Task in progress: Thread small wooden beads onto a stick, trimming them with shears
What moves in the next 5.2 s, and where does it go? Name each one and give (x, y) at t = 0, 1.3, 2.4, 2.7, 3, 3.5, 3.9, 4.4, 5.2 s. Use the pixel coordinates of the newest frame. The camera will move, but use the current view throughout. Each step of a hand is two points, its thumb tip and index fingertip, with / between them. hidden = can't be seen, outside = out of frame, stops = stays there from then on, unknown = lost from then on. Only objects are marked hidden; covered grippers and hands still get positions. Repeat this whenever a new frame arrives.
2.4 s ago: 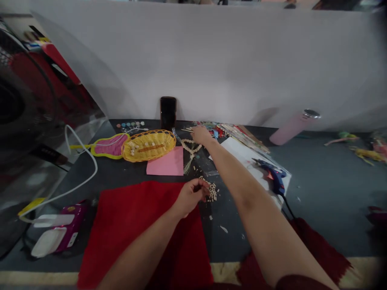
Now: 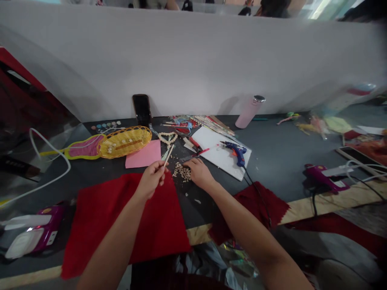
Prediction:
thin wooden stick: (164, 165) (155, 164) (156, 164) (158, 163) (158, 163) (158, 163) (159, 164) (160, 164) (158, 171)
left hand: (167, 168)/(168, 164) (159, 163)/(160, 159) (159, 163)/(160, 161) (161, 164)/(162, 161) (161, 164)/(162, 161) (161, 163)/(162, 162) (162, 165)/(162, 163) (163, 164)/(163, 162) (165, 169)/(170, 164)
right hand: (192, 169)/(184, 164) (183, 160)/(178, 158) (175, 151)/(172, 149) (176, 163)/(175, 164) (174, 160)/(176, 160) (182, 164)/(176, 163) (190, 176)/(186, 177) (197, 170)/(189, 169) (197, 170)/(189, 170)

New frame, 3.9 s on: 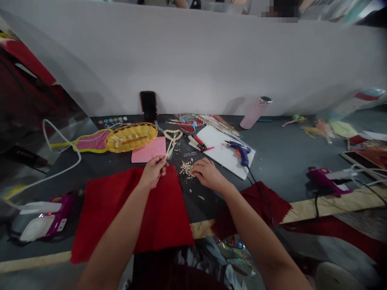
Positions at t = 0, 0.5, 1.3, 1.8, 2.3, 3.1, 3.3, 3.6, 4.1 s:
thin wooden stick: (165, 160) (165, 160) (163, 167) (161, 169) (162, 170) (157, 170) (157, 171) (158, 174) (157, 175)
left hand: (168, 160)/(168, 159) (169, 160)/(169, 159) (171, 165)/(175, 160) (173, 167)/(177, 163) (174, 167)/(177, 165) (175, 168)/(179, 165) (176, 168)/(178, 167) (176, 169)/(178, 165) (192, 170)/(192, 171)
right hand: (195, 173)/(190, 174) (201, 167)/(193, 166) (201, 167)/(193, 167) (195, 166)/(191, 166) (193, 165)/(191, 166) (198, 166)/(191, 166) (196, 168)/(191, 168) (195, 168)/(190, 168) (206, 160)/(200, 159)

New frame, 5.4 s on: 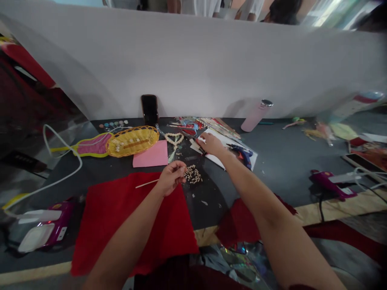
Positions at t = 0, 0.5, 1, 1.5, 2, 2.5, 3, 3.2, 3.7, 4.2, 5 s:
red and black pruning shears: (197, 145) (203, 142) (214, 153) (202, 162) (192, 168) (194, 164) (198, 162) (194, 166) (175, 159) (191, 162) (191, 167)
pink craft knife: (211, 152) (211, 152) (205, 161) (231, 168) stops
small clear ruler: (192, 158) (192, 158) (196, 164) (213, 171) (235, 181) (235, 181) (235, 181) (235, 181) (235, 181) (235, 181) hidden
left hand: (185, 169)/(185, 168) (185, 169)/(185, 168) (179, 165)/(178, 164) (185, 171)/(184, 171) (191, 177)/(191, 177) (197, 182)/(197, 182) (198, 180)/(198, 181) (195, 178)/(195, 179) (177, 167)/(176, 166) (188, 176)/(188, 177) (173, 164)/(173, 162)
right hand: (199, 142)/(199, 140) (199, 139)/(201, 140) (211, 166)/(213, 162) (200, 173)/(200, 170) (194, 179)/(194, 180) (201, 167)/(201, 176) (201, 165)/(199, 173) (198, 167)/(197, 175) (193, 184)/(184, 183) (199, 178)/(194, 173) (204, 179)/(193, 169)

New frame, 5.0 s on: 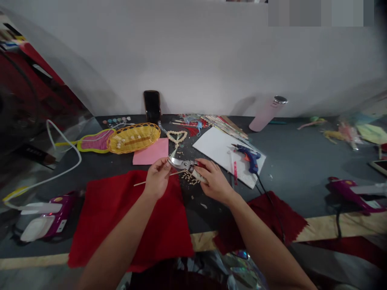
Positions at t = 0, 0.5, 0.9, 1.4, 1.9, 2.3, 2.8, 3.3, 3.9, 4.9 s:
red and black pruning shears: (191, 168) (191, 166) (192, 167) (193, 166) (193, 166) (192, 167) (193, 167) (193, 168) (193, 168) (205, 158)
left hand: (171, 163)/(172, 162) (171, 163)/(173, 163) (172, 163)/(174, 163) (173, 164)/(173, 164) (171, 163)/(170, 161) (172, 164)/(171, 161) (172, 164)/(172, 162) (173, 164)/(173, 164) (174, 164)/(174, 165) (184, 172)/(187, 172)
right hand: (205, 180)/(193, 169) (205, 178)/(194, 168) (206, 179)/(194, 169) (204, 175)/(199, 173) (204, 176)/(195, 167) (204, 175)/(196, 168) (206, 176)/(196, 159) (208, 176)/(197, 161) (206, 176)/(196, 160) (207, 166)/(207, 154)

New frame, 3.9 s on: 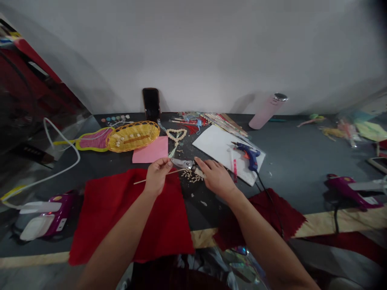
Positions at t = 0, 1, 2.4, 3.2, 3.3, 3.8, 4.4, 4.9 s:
red and black pruning shears: (193, 166) (204, 156) (203, 156) (202, 155) (202, 155) (202, 155) (203, 155) (213, 147)
left hand: (173, 163)/(174, 163) (184, 170)/(187, 170) (171, 170)/(180, 164) (185, 172)/(190, 169) (185, 171)/(189, 169) (187, 171)/(187, 174) (181, 167)/(180, 165) (178, 165)/(177, 163)
right hand: (206, 174)/(196, 159) (206, 164)/(206, 152) (202, 165)/(200, 163) (196, 166)/(196, 166) (195, 166)/(195, 167) (190, 170)/(187, 169) (202, 161)/(204, 161) (208, 157)/(211, 157)

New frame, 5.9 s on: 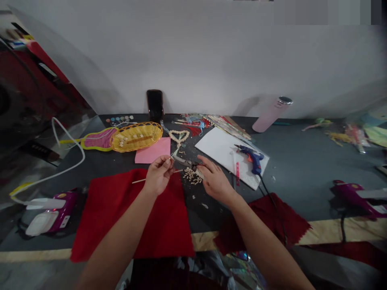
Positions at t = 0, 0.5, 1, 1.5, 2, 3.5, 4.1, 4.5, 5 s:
red and black pruning shears: (194, 166) (193, 165) (193, 165) (193, 166) (193, 168) (202, 148) (201, 148) (202, 149) (205, 149)
left hand: (171, 162)/(169, 160) (174, 164)/(173, 162) (174, 164)/(174, 163) (174, 164)/(173, 164) (175, 165)/(174, 164) (178, 171)/(180, 172) (179, 170)/(180, 171) (179, 171)/(181, 171) (186, 174)/(191, 167)
right hand: (207, 178)/(196, 168) (205, 175)/(196, 166) (206, 174)/(197, 166) (205, 174)/(197, 161) (204, 173)/(198, 160) (204, 148)/(203, 145) (200, 152)/(202, 147) (205, 155)/(202, 149) (199, 163)/(196, 164)

